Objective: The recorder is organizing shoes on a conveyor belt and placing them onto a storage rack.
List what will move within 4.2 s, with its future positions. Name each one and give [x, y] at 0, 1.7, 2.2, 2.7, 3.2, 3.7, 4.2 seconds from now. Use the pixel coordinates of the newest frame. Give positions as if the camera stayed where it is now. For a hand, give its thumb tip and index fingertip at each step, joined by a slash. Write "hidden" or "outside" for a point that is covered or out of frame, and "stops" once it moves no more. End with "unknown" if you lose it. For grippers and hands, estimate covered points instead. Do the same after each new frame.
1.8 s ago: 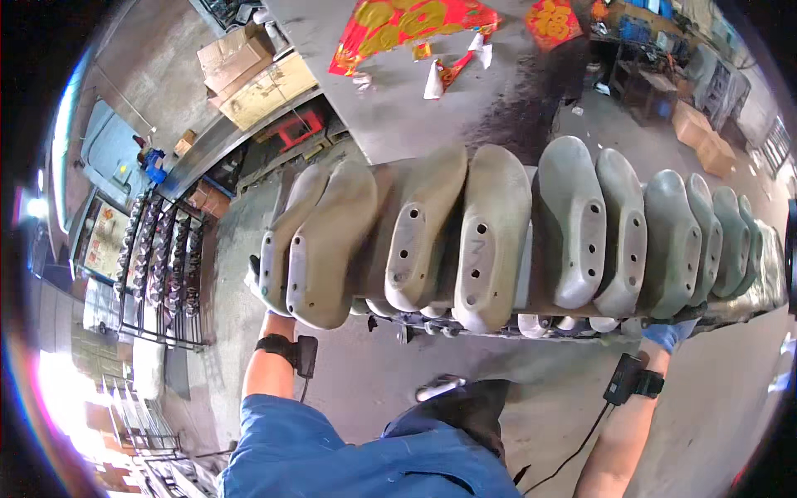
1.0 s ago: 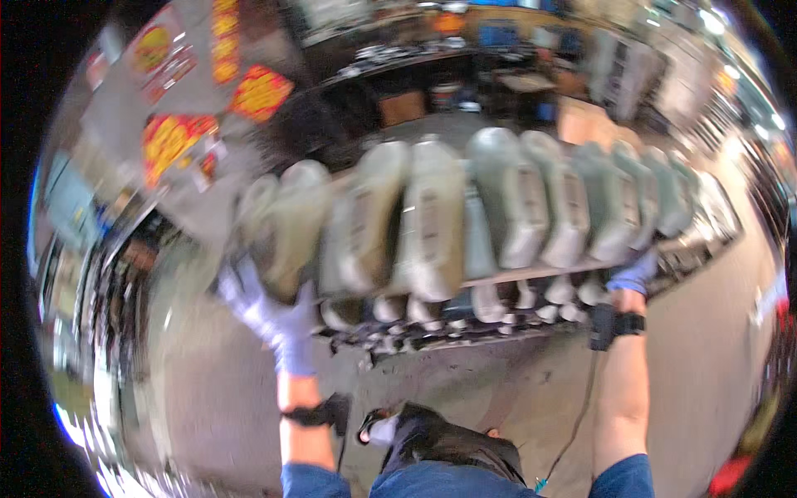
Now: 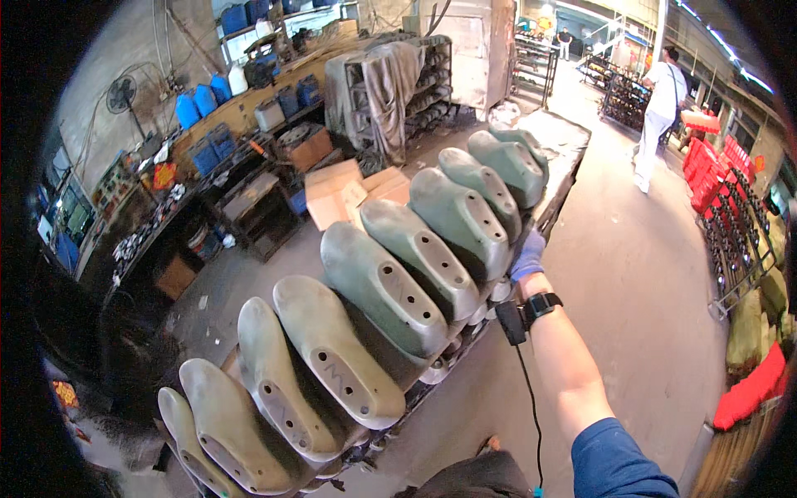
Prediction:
wheeled rack loaded with shoe lasts: [396, 311] [545, 109] hidden hidden hidden hidden hidden
left hand: [209, 486]/[213, 478] [493, 103]/[496, 108] [602, 238]/[596, 243] [559, 451]/[559, 455] outside unknown
right hand: [533, 214]/[521, 219] [629, 313]/[626, 321] [499, 353]/[492, 351] [427, 429]/[429, 424] [409, 491]/[405, 485] outside outside

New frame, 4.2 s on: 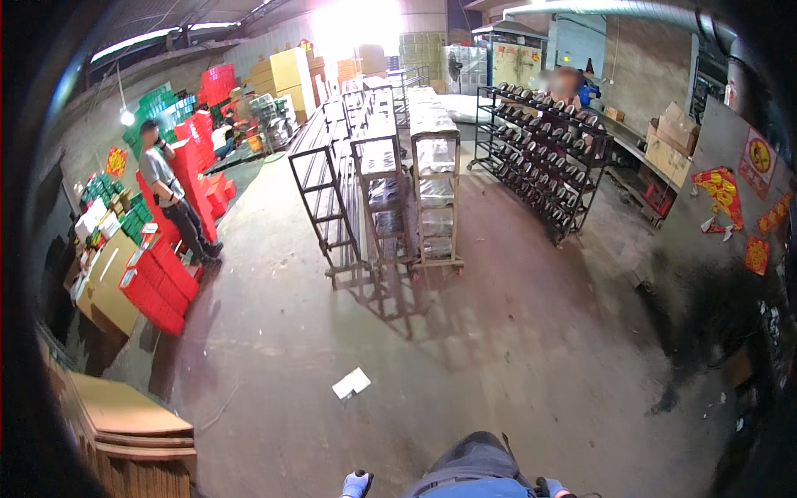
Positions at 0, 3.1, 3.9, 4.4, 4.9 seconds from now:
black metal rack with dark shelves: [380, 187] [375, 143] [373, 157] [376, 145] [383, 139]
rack with gray taped shelves: [435, 184] [472, 117] [475, 115] [474, 110] [485, 116]
left hand: [369, 469]/[372, 475] [401, 132]/[390, 123] [383, 139]/[378, 137] [398, 128]/[388, 127] [414, 120]/[407, 122]
right hand: [536, 476]/[534, 478] [503, 115]/[502, 105] [504, 101]/[501, 97] [499, 100]/[498, 90] [474, 100]/[471, 96]

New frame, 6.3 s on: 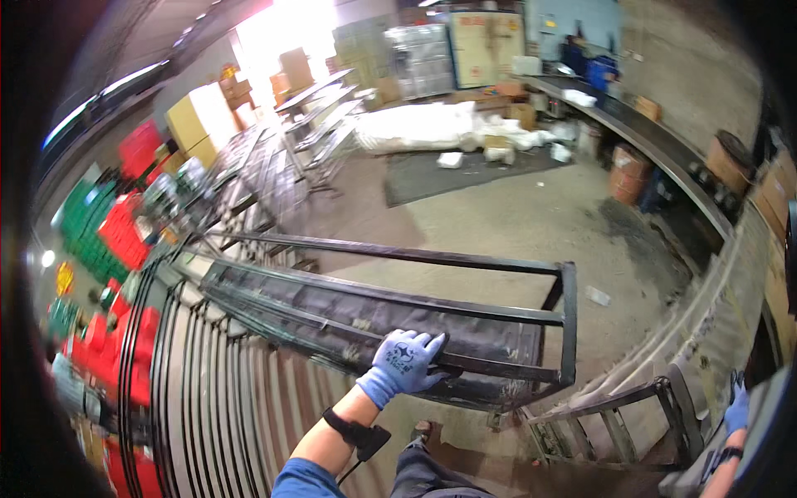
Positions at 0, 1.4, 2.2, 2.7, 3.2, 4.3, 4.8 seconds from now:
black metal rack with dark shelves: [380, 324] [512, 144] [552, 119] [569, 115] [573, 107] [577, 92] [577, 92]
rack with gray taped shelves: [685, 386] [687, 327] [694, 267] [678, 217] [683, 201] [674, 183] [685, 191]
left hand: [445, 375]/[440, 337] [534, 108]/[527, 106] [574, 87]/[568, 88] [582, 82]/[577, 82] [579, 79]/[575, 75] [715, 161]/[716, 170] [710, 158]/[711, 162]
right hand: [735, 395]/[736, 375] [725, 326]/[738, 309] [719, 212]/[727, 214] [698, 165]/[705, 163] [696, 155]/[705, 152] [654, 132]/[654, 141] [661, 144]/[664, 154]

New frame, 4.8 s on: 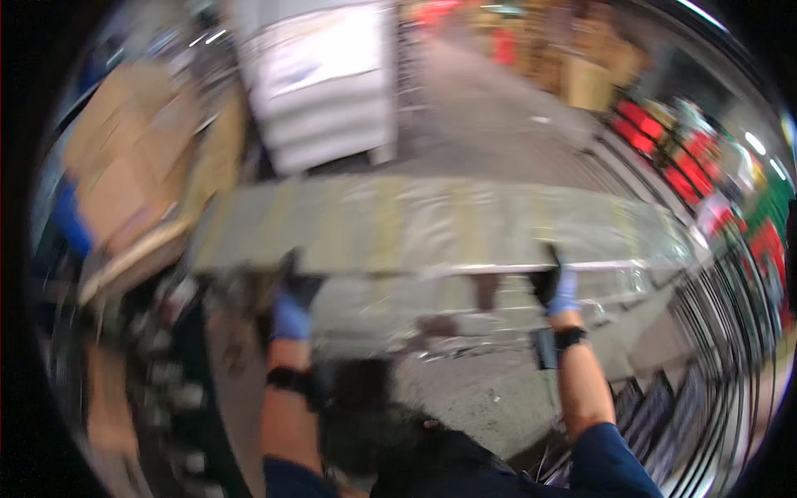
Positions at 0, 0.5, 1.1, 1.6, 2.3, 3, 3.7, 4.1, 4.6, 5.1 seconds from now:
rack with gray taped shelves: [430, 261] [349, 280] stops
brown sandal: [187, 440] [187, 440] [186, 475] [224, 489] [224, 489] [221, 495] hidden hidden hidden hidden
brown sandal: [176, 408] [176, 408] [186, 448] [213, 460] [213, 460] [213, 460] hidden hidden hidden hidden
brown sandal: [180, 406] [180, 406] [180, 406] [180, 406] [180, 406] [180, 406] [180, 406] [180, 406] [180, 406] [176, 435]
brown sandal: [161, 384] [161, 384] [161, 384] [161, 384] [161, 384] [161, 384] [161, 384] [161, 384] [161, 384] [166, 405]
gray-green shoe last: [191, 441] [191, 441] [204, 477] [298, 482] [286, 189] hidden hidden hidden hidden hidden
gray-green shoe last: [180, 409] [180, 409] [204, 446] [295, 452] [323, 207] hidden hidden hidden hidden hidden
gray-green shoe last: [185, 404] [185, 404] [185, 404] [185, 404] [185, 404] [185, 404] [185, 404] [185, 404] [185, 404] [184, 437]
gray-green shoe last: [166, 384] [166, 384] [166, 384] [166, 384] [166, 384] [166, 384] [166, 384] [166, 384] [166, 384] [183, 401]
left hand: [290, 255]/[306, 244] [277, 490]/[271, 490] [185, 474]/[177, 484] [276, 494]/[275, 494] [257, 213]/[230, 189] [243, 481]/outside unknown
right hand: [554, 246]/[538, 247] [372, 393]/[362, 388] [188, 466]/[172, 441] [278, 459]/[276, 446] [279, 203]/[298, 190] [314, 405]/[312, 396] [309, 442]/[307, 441] [316, 481]/[314, 486] [226, 413]/[221, 405] [184, 406]/[172, 385]

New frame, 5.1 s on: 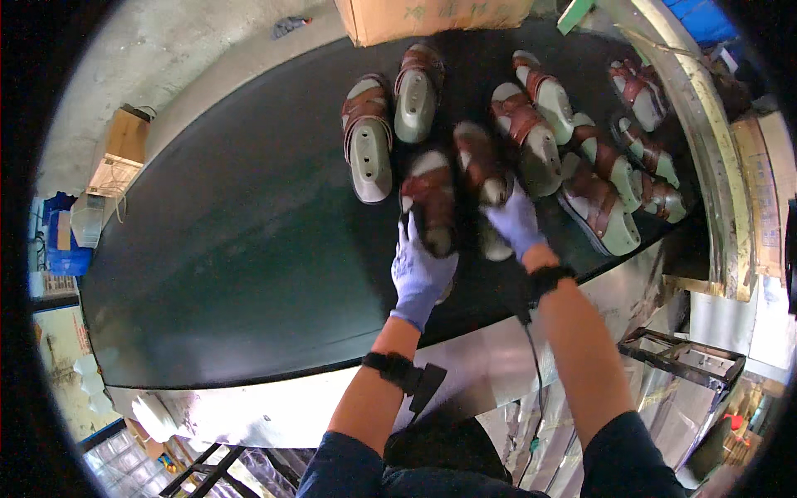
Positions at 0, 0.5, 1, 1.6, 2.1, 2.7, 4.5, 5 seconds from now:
brown sandal: [428, 209] [252, 330] stops
brown sandal: [481, 177] [493, 292] [493, 292] [493, 292] [308, 286] [287, 310] stops
brown sandal: [366, 128] [366, 128] [366, 128] [366, 128] [366, 128] [357, 195] [332, 306] [332, 306]
brown sandal: [418, 85] [418, 85] [418, 85] [418, 85] [418, 85] [410, 164] [371, 258] [371, 258]
brown sandal: [522, 131] [522, 131] [522, 131] [522, 131] [522, 131] [522, 131] [522, 131] [473, 126]
gray-green shoe last: [431, 230] [499, 427] outside hidden hidden hidden hidden hidden
gray-green shoe last: [487, 202] [538, 431] outside hidden hidden hidden hidden hidden
gray-green shoe last: [370, 149] [370, 149] [370, 149] [370, 149] [370, 149] [360, 215] hidden hidden
gray-green shoe last: [415, 101] [415, 101] [415, 101] [415, 101] [415, 101] [420, 188] hidden hidden
gray-green shoe last: [533, 149] [533, 149] [533, 149] [533, 149] [533, 149] [533, 149] [533, 149] [474, 153]
left hand: [455, 256]/[412, 212] [482, 456]/[478, 422] outside [537, 272]/[517, 253] [373, 291]/[333, 281] [387, 238]/[340, 204] [508, 306]/[498, 299] [494, 183]/[460, 142]
right hand: [483, 212]/[512, 177] [538, 456]/[535, 435] outside [639, 470]/[650, 452] [408, 145]/[432, 108] [416, 202]/[415, 155] [603, 460]/[609, 446] [500, 169]/[500, 159]

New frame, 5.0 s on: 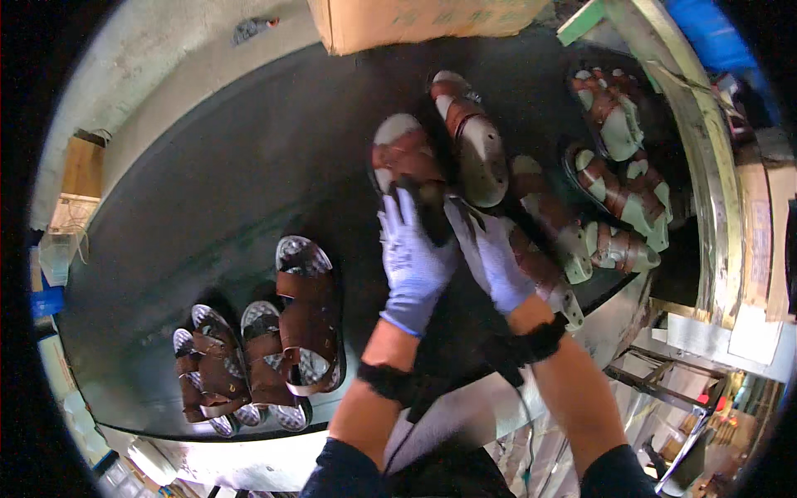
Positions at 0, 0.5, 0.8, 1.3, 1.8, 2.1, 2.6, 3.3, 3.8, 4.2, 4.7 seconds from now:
brown sandal: [408, 172] [369, 218] [387, 407] outside outside outside outside outside outside hidden hidden
brown sandal: [466, 128] [428, 177] [417, 326] [427, 341] [438, 355] [446, 365] [446, 365] [446, 365] [446, 365] hidden hidden
brown sandal: [538, 270] [538, 270] [538, 270] [538, 270] [538, 270] [538, 270] [501, 295] [461, 319] hidden hidden hidden
brown sandal: [545, 212] [545, 212] [545, 212] [545, 212] [545, 212] [545, 212] [545, 212] [519, 315] hidden hidden hidden
gray-green shoe last: [417, 193] [370, 238] [403, 415] outside outside outside stops
gray-green shoe last: [477, 149] [434, 207] [444, 384] outside outside hidden hidden hidden outside stops
gray-green shoe last: [552, 288] [552, 288] [552, 288] [552, 288] [552, 288] [552, 288] [519, 316] [478, 393] outside outside outside
gray-green shoe last: [560, 233] [560, 233] [560, 233] [560, 233] [560, 233] [560, 233] [560, 233] [523, 382] outside outside outside
left hand: [439, 235]/[395, 187] [390, 264]/[346, 217] [431, 444]/[394, 416] outside outside outside [546, 316]/[511, 296] [484, 420]/[457, 396] outside outside outside
right hand: [445, 221]/[447, 204] [424, 213]/[455, 174] [457, 432]/[482, 394] outside outside outside [588, 373]/[608, 343] [521, 416]/[535, 386] outside outside outside

